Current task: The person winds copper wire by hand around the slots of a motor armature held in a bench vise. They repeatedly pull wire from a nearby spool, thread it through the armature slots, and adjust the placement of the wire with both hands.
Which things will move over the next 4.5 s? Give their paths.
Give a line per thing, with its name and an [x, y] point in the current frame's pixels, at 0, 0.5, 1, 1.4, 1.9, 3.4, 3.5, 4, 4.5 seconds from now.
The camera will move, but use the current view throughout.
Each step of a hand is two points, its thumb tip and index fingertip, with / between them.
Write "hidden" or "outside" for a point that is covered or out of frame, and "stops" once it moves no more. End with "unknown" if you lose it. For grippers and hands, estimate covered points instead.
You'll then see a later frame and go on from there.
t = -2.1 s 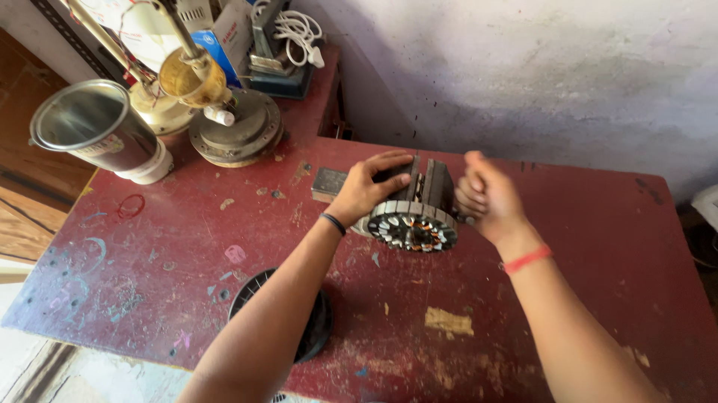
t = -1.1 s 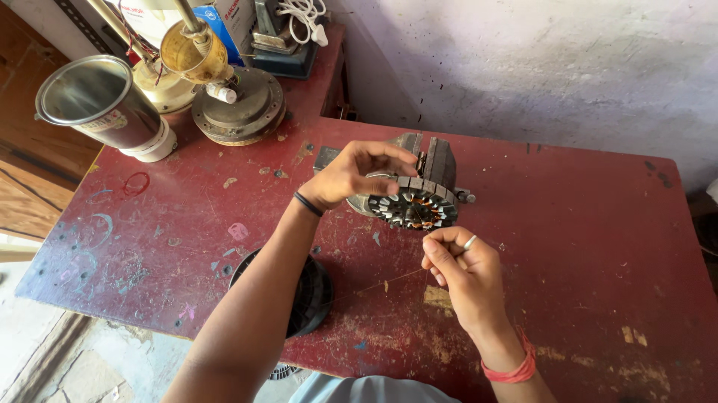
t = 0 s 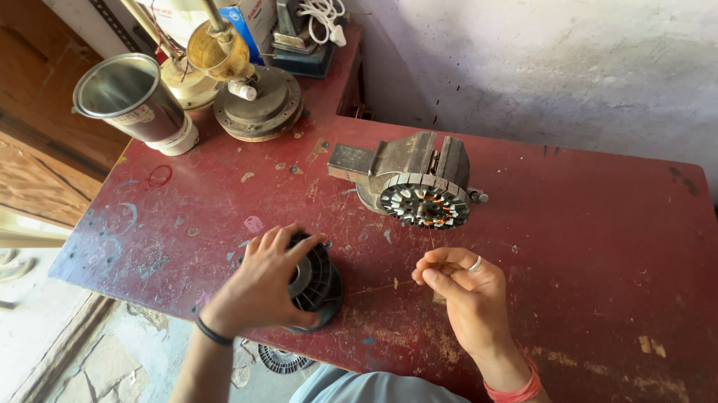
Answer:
black spool of copper wire: [301, 281] [274, 240] [263, 254] [282, 257] [274, 258] stops
thin copper wire strand: [429, 253] [445, 250] [458, 243] [454, 255] [428, 253] [437, 198] [437, 201] [438, 193] [425, 189]
left hand: [310, 321]/[318, 233] [223, 238]/[252, 190] [272, 276]/[253, 210] [320, 264]/[277, 201] [422, 223]/[437, 232] [424, 199]/[432, 193] [426, 203]/[430, 195] [427, 208]/[429, 192] [411, 197]/[417, 204]
right hand: [431, 275]/[428, 260] [465, 274]/[452, 271] [492, 256]/[474, 257] [478, 283]/[461, 279] [428, 313]/[411, 314] [444, 204]/[449, 198] [448, 203]/[450, 198] [449, 177]/[449, 175] [437, 166]/[435, 162]

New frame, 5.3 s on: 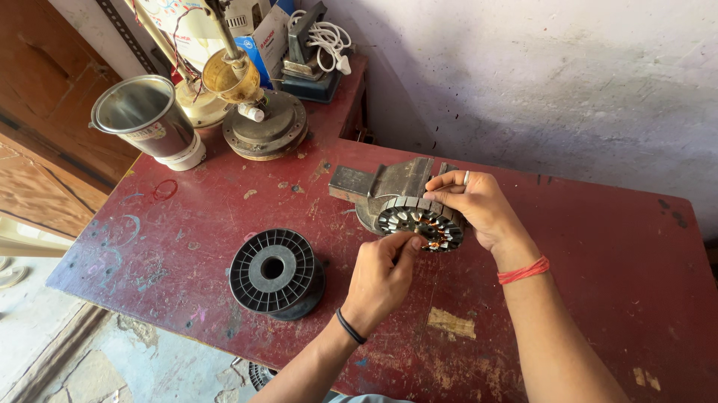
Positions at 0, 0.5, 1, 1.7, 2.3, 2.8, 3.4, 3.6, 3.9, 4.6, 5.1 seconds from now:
thin copper wire strand: [422, 224] [418, 240] [427, 259] hidden hidden hidden hidden hidden hidden hidden hidden
left hand: [417, 238]/[421, 242] [414, 252]/[417, 257] [421, 269]/[425, 270] [403, 313]/[391, 295] [441, 178]/[437, 154] [448, 181]/[429, 162] [433, 184]/[439, 155] [406, 245]/[439, 211] [411, 238]/[436, 217] [412, 232]/[431, 216] [417, 190]/[438, 193]
right hand: [430, 196]/[429, 190] [431, 196]/[427, 191] [444, 220]/[445, 189] [491, 234]/[491, 205] [479, 222]/[478, 206] [475, 188]/[487, 217] [441, 214]/[454, 177] [445, 203]/[461, 173] [482, 173]/[481, 140] [452, 203]/[455, 130] [475, 238]/[464, 224]

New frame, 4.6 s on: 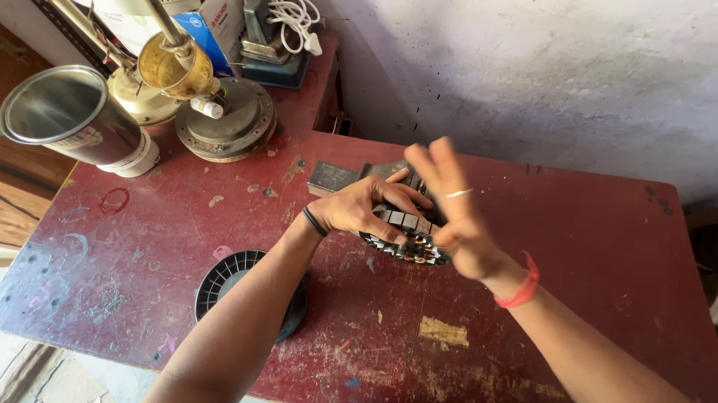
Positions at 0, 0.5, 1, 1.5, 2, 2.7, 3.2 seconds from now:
round slotted motor armature: [405, 237] [405, 237] [405, 237] [418, 243] [418, 245] [402, 257] [390, 321]
metal vise handle: [464, 227] [462, 224] [465, 240] [469, 239] [468, 228] [456, 232] [455, 244]
left hand: [398, 246]/[419, 226] [403, 201]/[425, 202] [442, 252]/[439, 226] [440, 246]/[439, 213] [432, 252]/[422, 230] [419, 275]/[407, 255] [406, 332]/[391, 305]
right hand: [448, 229]/[445, 135] [466, 246]/[454, 232] [465, 253]/[480, 246] [438, 252]/[454, 235] [494, 255]/[469, 274] [457, 251]/[445, 252] [435, 287]/[428, 286]

